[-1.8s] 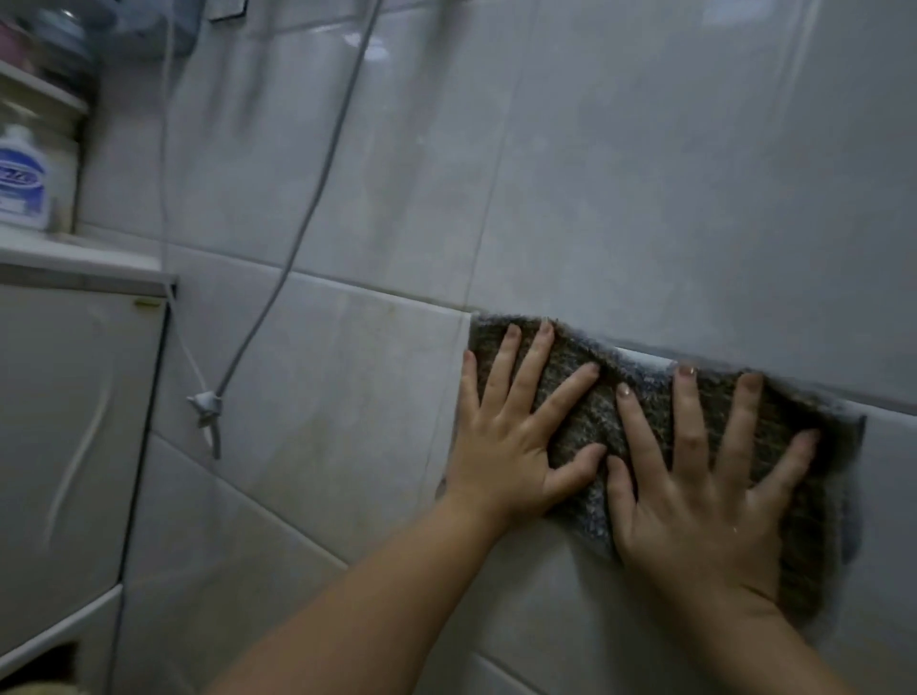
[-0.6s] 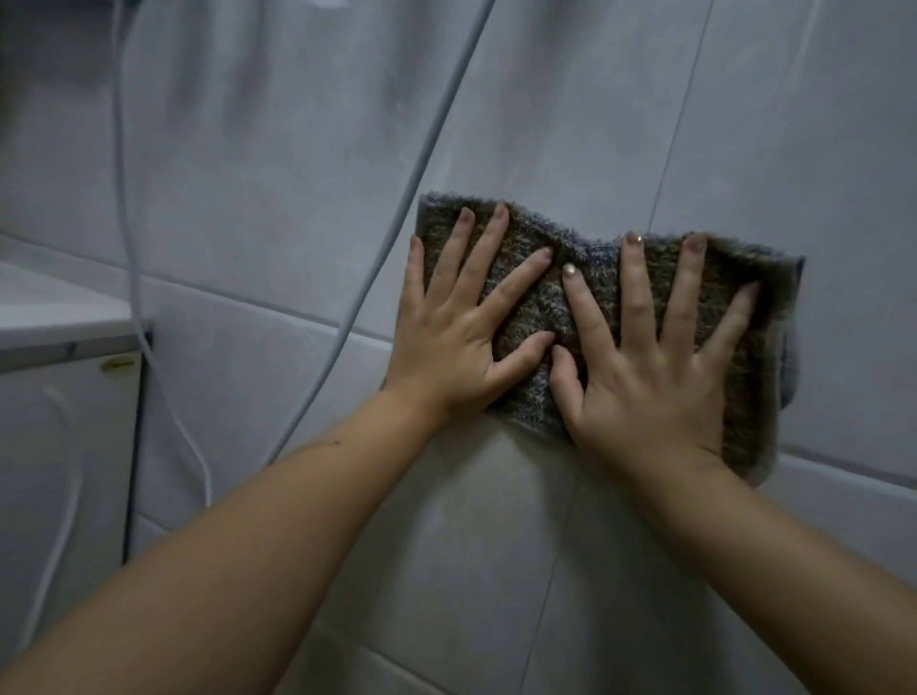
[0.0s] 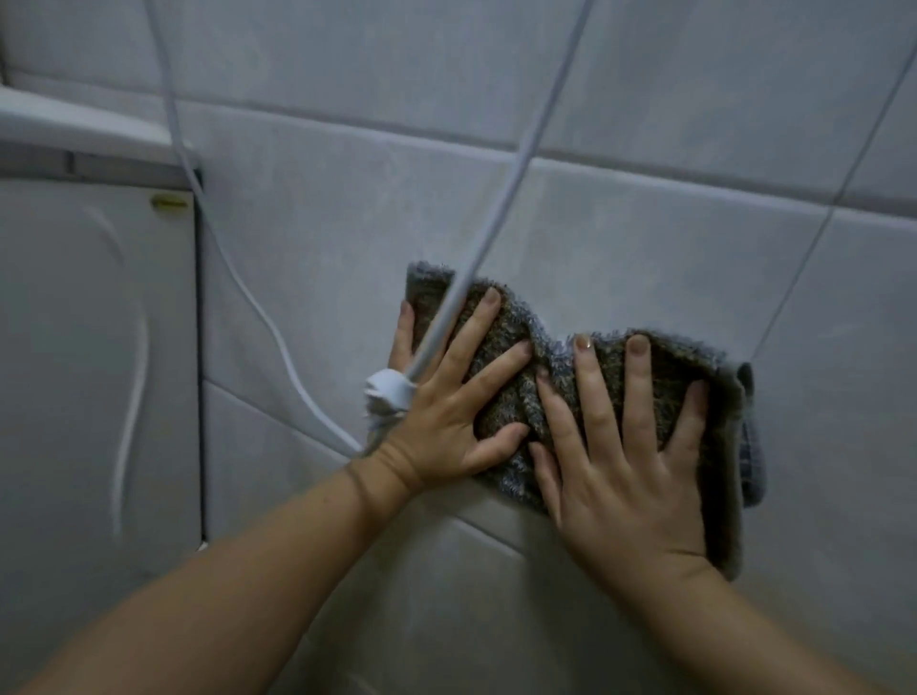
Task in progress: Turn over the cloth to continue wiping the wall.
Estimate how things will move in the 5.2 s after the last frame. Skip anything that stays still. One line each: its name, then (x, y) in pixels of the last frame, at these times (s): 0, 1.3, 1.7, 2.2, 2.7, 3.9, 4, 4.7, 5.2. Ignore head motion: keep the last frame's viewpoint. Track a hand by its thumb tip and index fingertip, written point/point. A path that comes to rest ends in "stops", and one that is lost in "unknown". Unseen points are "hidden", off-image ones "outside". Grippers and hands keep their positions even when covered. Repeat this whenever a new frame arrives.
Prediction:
gray striped cleaning cloth: (570, 416) (540, 520) (800, 579) outside outside outside hidden outside outside
left hand: (525, 407)/(525, 326) (510, 505)/(496, 433) (750, 540)/(742, 448) outside outside unknown
right hand: (549, 431)/(562, 361) (541, 536)/(538, 476) (790, 575)/(800, 501) outside outside unknown

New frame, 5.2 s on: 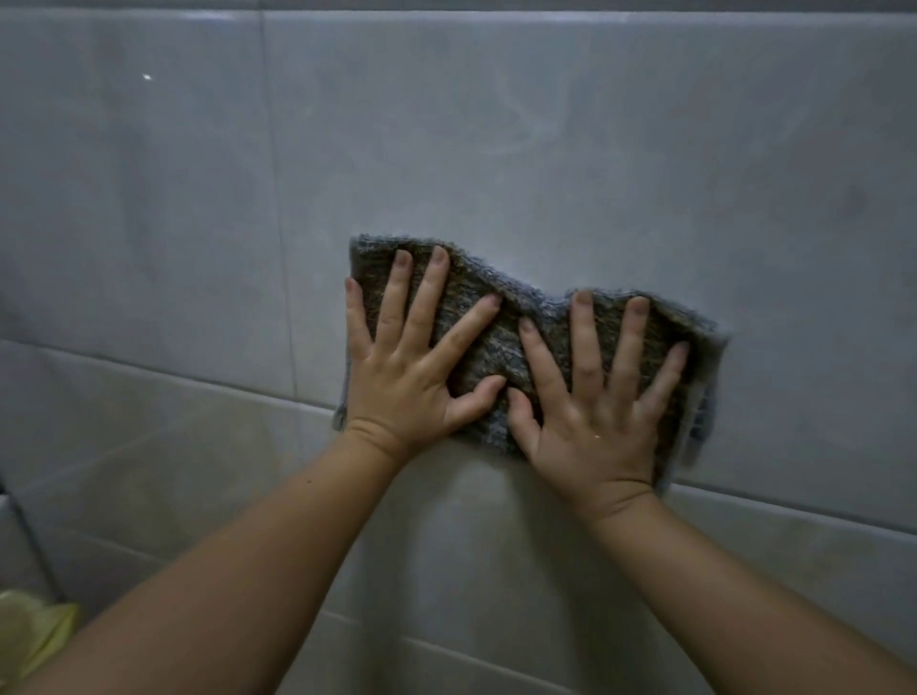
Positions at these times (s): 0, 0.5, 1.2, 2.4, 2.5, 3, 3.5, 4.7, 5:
gray striped cleaning cloth: (527, 365) (376, 364) (587, 427) outside outside outside outside outside outside
left hand: (496, 361)/(484, 284) (359, 362)/(326, 302) (568, 427)/(538, 360) outside outside outside outside outside outside
right hand: (518, 377)/(534, 313) (377, 384)/(376, 324) (593, 448)/(595, 388) outside outside outside outside outside outside

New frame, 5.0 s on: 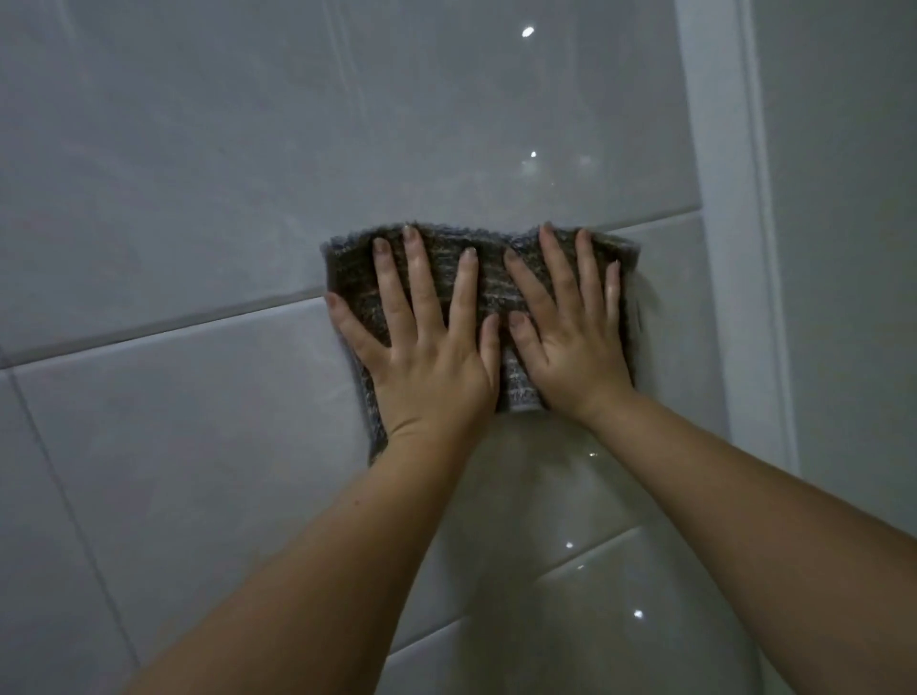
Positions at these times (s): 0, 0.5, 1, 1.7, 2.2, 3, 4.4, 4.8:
gray striped cleaning cloth: (487, 322) (535, 345) (614, 343) (491, 460) (279, 567) (435, 588) outside outside
left hand: (485, 315)/(457, 253) (538, 331)/(525, 270) (615, 344)/(602, 290) (472, 463)/(467, 402) (261, 567)/(243, 504) (430, 589)/(404, 538) outside/(287, 655) outside
right hand: (514, 310)/(515, 250) (556, 326)/(566, 263) (627, 319)/(642, 266) (505, 439)/(527, 382) (300, 542)/(311, 468) (445, 568)/(438, 514) outside/(344, 621) outside

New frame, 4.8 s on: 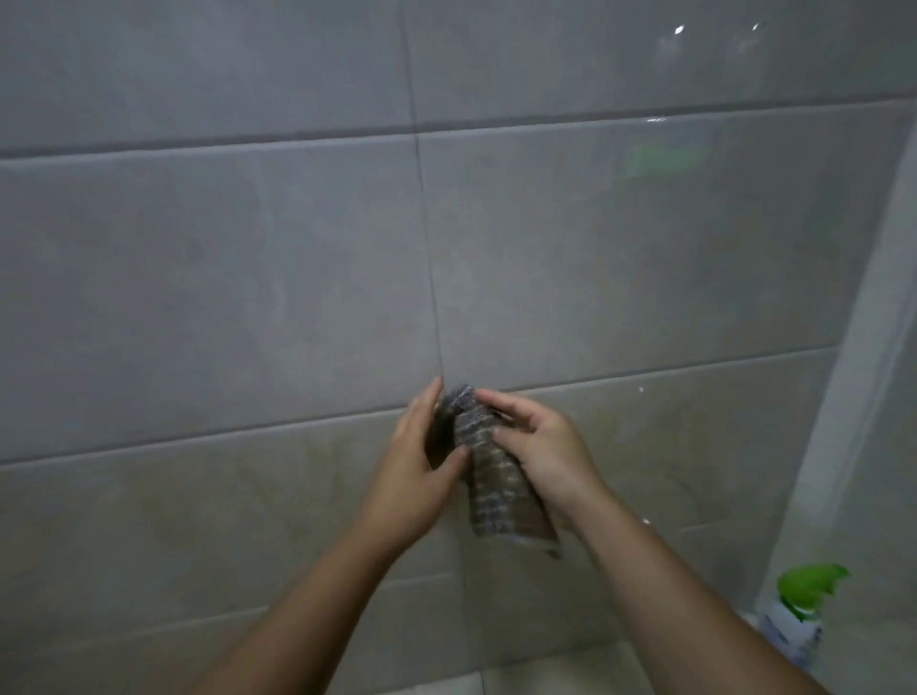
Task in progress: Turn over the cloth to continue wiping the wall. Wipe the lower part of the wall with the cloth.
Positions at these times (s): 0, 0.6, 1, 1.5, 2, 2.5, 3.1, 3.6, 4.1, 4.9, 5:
gray striped cleaning cloth: (490, 470) (507, 582) (408, 611) (391, 623) (413, 581) (429, 563) (458, 606) (484, 513) (635, 510) (613, 363) (601, 355)
left hand: (469, 449)/(444, 381) (506, 693)/(501, 533) (393, 533)/(431, 547) (380, 586)/(412, 569) (309, 541)/(330, 545) (324, 565)/(313, 535) (365, 543)/(384, 561) (468, 542)/(467, 547) (504, 510)/(519, 477) (518, 398)/(515, 353) (517, 394)/(513, 349)
right hand: (490, 433)/(473, 388) (510, 524)/(506, 487) (480, 475)/(473, 463) (414, 569)/(434, 534) (514, 502)/(488, 484) (530, 509)/(522, 498) (509, 484)/(527, 498) (497, 528)/(480, 538) (681, 500)/(647, 484) (584, 344)/(613, 318) (580, 338)/(611, 316)

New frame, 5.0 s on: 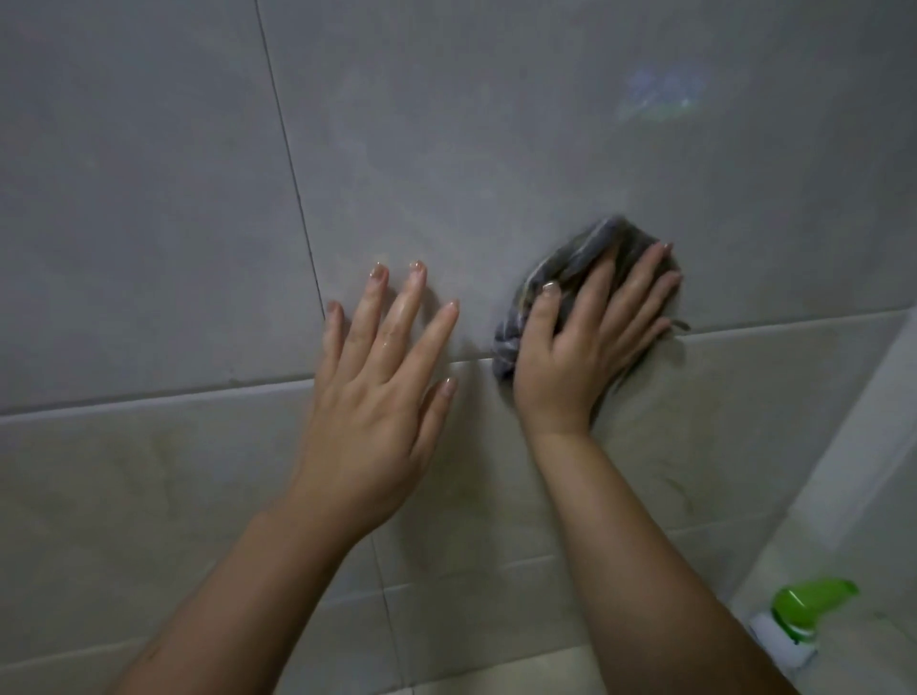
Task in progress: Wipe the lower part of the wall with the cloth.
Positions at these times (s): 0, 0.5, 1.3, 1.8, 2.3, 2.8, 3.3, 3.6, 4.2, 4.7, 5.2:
gray striped cleaning cloth: (585, 312) (617, 370) (743, 412) (753, 434) (706, 446) (670, 392) (486, 406) (388, 432) (425, 431) (433, 428) (462, 421)
left hand: (446, 373)/(443, 299) (520, 422)/(540, 349) (596, 383)/(649, 327) (628, 404)/(683, 350) (531, 421)/(560, 360) (417, 441)/(415, 369) (318, 431)/(304, 360) (287, 435)/(266, 368) (287, 459)/(265, 394) (294, 428)/(255, 358) (321, 424)/(260, 355)
right hand: (553, 285)/(604, 252) (595, 340)/(639, 311) (781, 366)/(799, 376) (785, 405)/(801, 410) (711, 431)/(725, 431) (675, 368)/(707, 358) (438, 394)/(467, 341) (328, 442)/(325, 387) (371, 434)/(374, 376) (378, 435)/(384, 375) (415, 414)/(440, 356)

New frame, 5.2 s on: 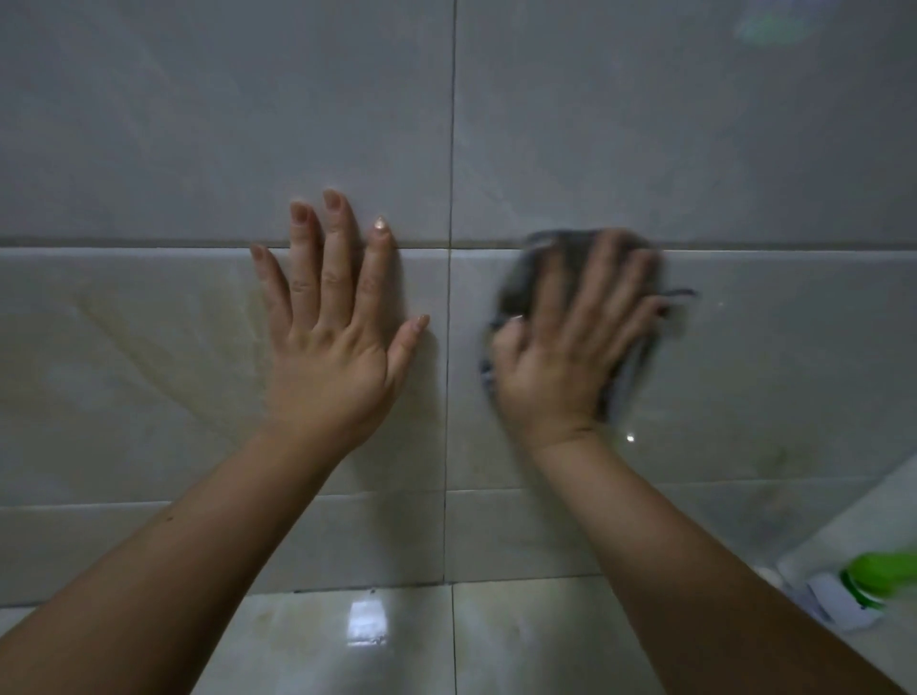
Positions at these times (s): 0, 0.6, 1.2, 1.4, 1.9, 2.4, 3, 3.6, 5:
gray striped cleaning cloth: (573, 322) (585, 370) (513, 370) (514, 447) (478, 434) (544, 431) (651, 377) (715, 386) (768, 477)
left hand: (418, 306)/(364, 216) (419, 301)/(365, 211) (410, 302)/(361, 216) (409, 302)/(363, 218) (411, 315)/(368, 232) (482, 390)/(470, 318) (508, 416)/(503, 345) (557, 425)/(555, 353) (587, 435)/(592, 369)
right hand: (517, 310)/(559, 245) (527, 360)/(557, 299) (457, 377)/(465, 314) (472, 469)/(449, 429) (447, 455)/(432, 409) (496, 419)/(521, 375) (602, 366)/(641, 308) (704, 373)/(751, 342) (825, 457)/(832, 476)

